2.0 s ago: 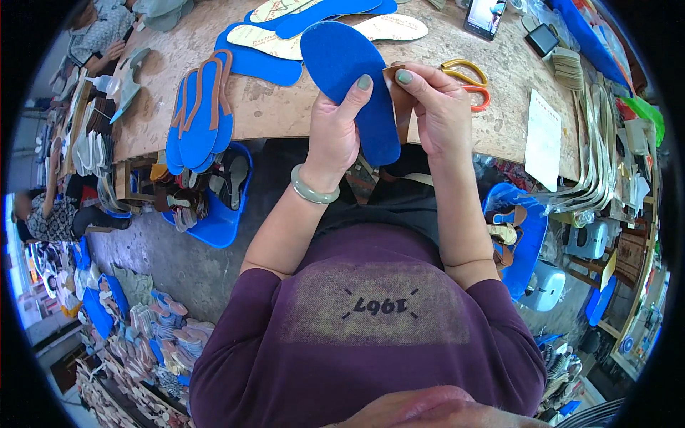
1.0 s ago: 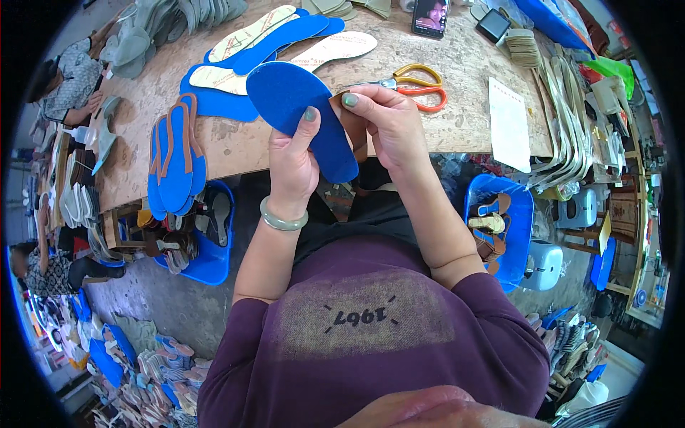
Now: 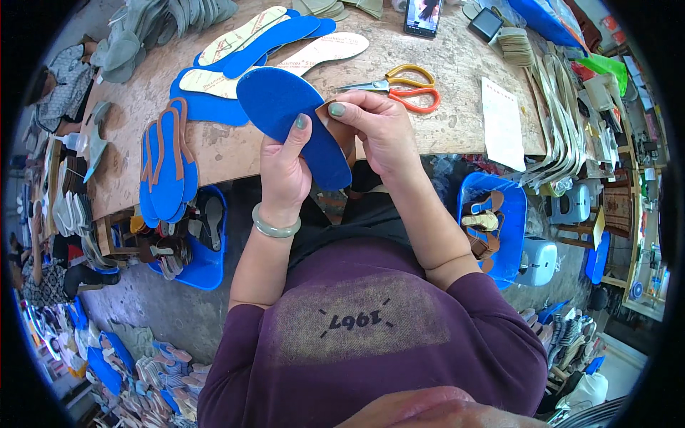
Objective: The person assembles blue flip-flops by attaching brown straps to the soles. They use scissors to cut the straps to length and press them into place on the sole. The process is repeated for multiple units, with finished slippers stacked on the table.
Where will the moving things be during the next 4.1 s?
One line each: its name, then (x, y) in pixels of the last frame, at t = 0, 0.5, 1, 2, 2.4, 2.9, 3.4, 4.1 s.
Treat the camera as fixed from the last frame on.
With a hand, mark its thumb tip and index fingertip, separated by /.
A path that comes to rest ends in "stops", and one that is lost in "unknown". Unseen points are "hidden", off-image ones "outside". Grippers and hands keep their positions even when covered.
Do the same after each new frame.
blue insole: (296, 121) (297, 124) (298, 125) (289, 136) (248, 144) (243, 145) (239, 145) (225, 133)
long brown strap: (338, 128) (341, 131) (341, 131) (310, 117) (294, 135) (287, 140) (270, 126) (285, 139)
left hand: (301, 117)/(306, 107) (301, 116)/(310, 105) (303, 116)/(312, 106) (288, 123)/(308, 100) (233, 122)/(265, 88) (229, 125)/(257, 90) (261, 126)/(271, 108) (284, 150)/(290, 140)
right hand: (336, 107)/(331, 101) (340, 107)/(335, 99) (340, 109)/(335, 101) (315, 129)/(303, 125) (313, 137)/(307, 131) (304, 148)/(298, 144) (301, 139)/(295, 130) (314, 160)/(316, 150)

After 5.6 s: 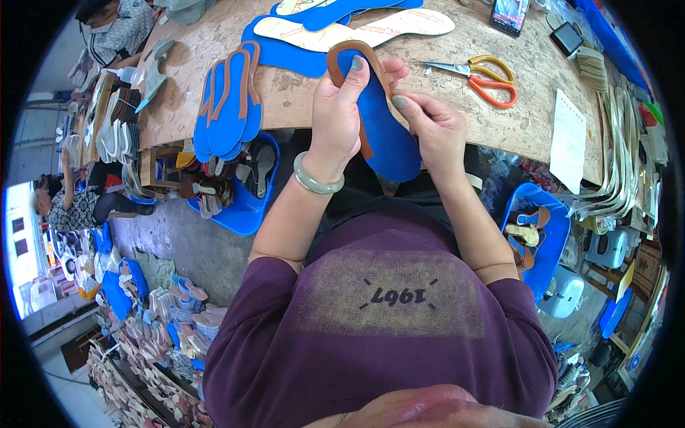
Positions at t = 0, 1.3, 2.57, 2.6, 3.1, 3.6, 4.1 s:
blue insole: (372, 112) (354, 81) (341, 96) (341, 93) (372, 99) (375, 94) (421, 154)
long brown strap: (394, 105) (374, 83) (372, 115) (372, 113) (431, 130) (425, 135) (461, 173)
orange and yellow scissors: (475, 77) (475, 77) (475, 77) (475, 77) (475, 77) (495, 133) (448, 200)
left hand: (357, 60)/(380, 58) (372, 89)/(378, 76) (366, 122)/(373, 106) (366, 121)/(374, 104) (387, 101)/(396, 100) (393, 114)/(402, 110) (419, 158)/(414, 137)
right hand: (399, 99)/(395, 92) (381, 87)/(374, 84) (381, 118)/(371, 106) (384, 118)/(373, 108) (484, 77)/(474, 55) (485, 176)/(486, 112) (429, 229)/(443, 182)

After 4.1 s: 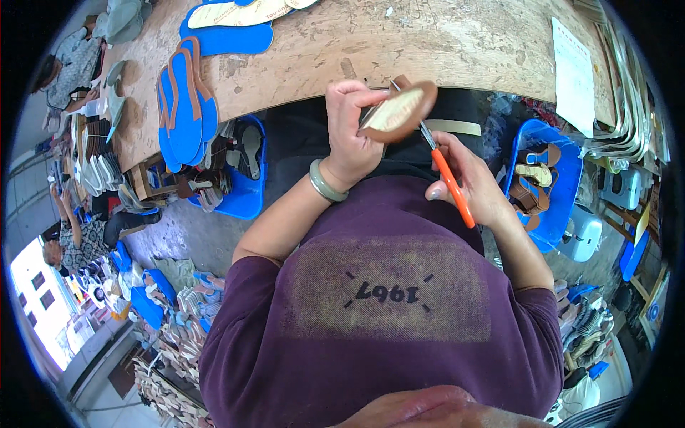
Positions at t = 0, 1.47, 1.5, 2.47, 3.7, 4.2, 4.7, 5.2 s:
blue insole: (394, 113) (173, 112) stops
long brown strap: (449, 126) (420, 127) (424, 126) (370, 154) (407, 67) (387, 76) (378, 69) (371, 71)
orange and yellow scissors: (439, 160) outside stops
blue insole: outside outside outside outside outside (282, 58) (312, 65) (306, 64)
left hand: (396, 115)/(383, 93) (167, 125)/(131, 120) (185, 150)/(166, 131) (308, 113)/(373, 99) outside (264, 48)/(305, 25) (302, 60)/(315, 40) (301, 68)/(310, 42)
right hand: (421, 198)/(432, 138) (429, 120)/(428, 114) (439, 123)/(439, 113) (409, 187)/(405, 176) (416, 14)/(417, 8) (378, 36)/(369, 27) (373, 37)/(366, 30) (369, 45)/(360, 41)

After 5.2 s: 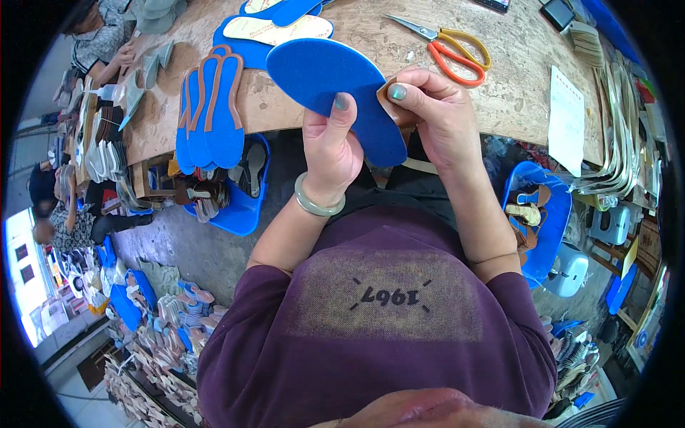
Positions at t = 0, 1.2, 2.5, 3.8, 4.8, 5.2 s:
long brown strap: (396, 109) (346, 109) (355, 110) (368, 82) (373, 107) (372, 100)
blue insole: (342, 94) (293, 113) (288, 106) (349, 116) (353, 119) (329, 96)
left hand: (339, 97)/(349, 76) (277, 89)/(313, 52) (348, 113)/(368, 97) (325, 56)/(352, 47) (349, 47)/(360, 55) (344, 81)/(360, 75)
right hand: (398, 87)/(390, 81) (367, 118)/(362, 116) (397, 126)/(398, 118) (386, 91)/(382, 80) (373, 116)/(371, 101) (389, 97)/(381, 89)

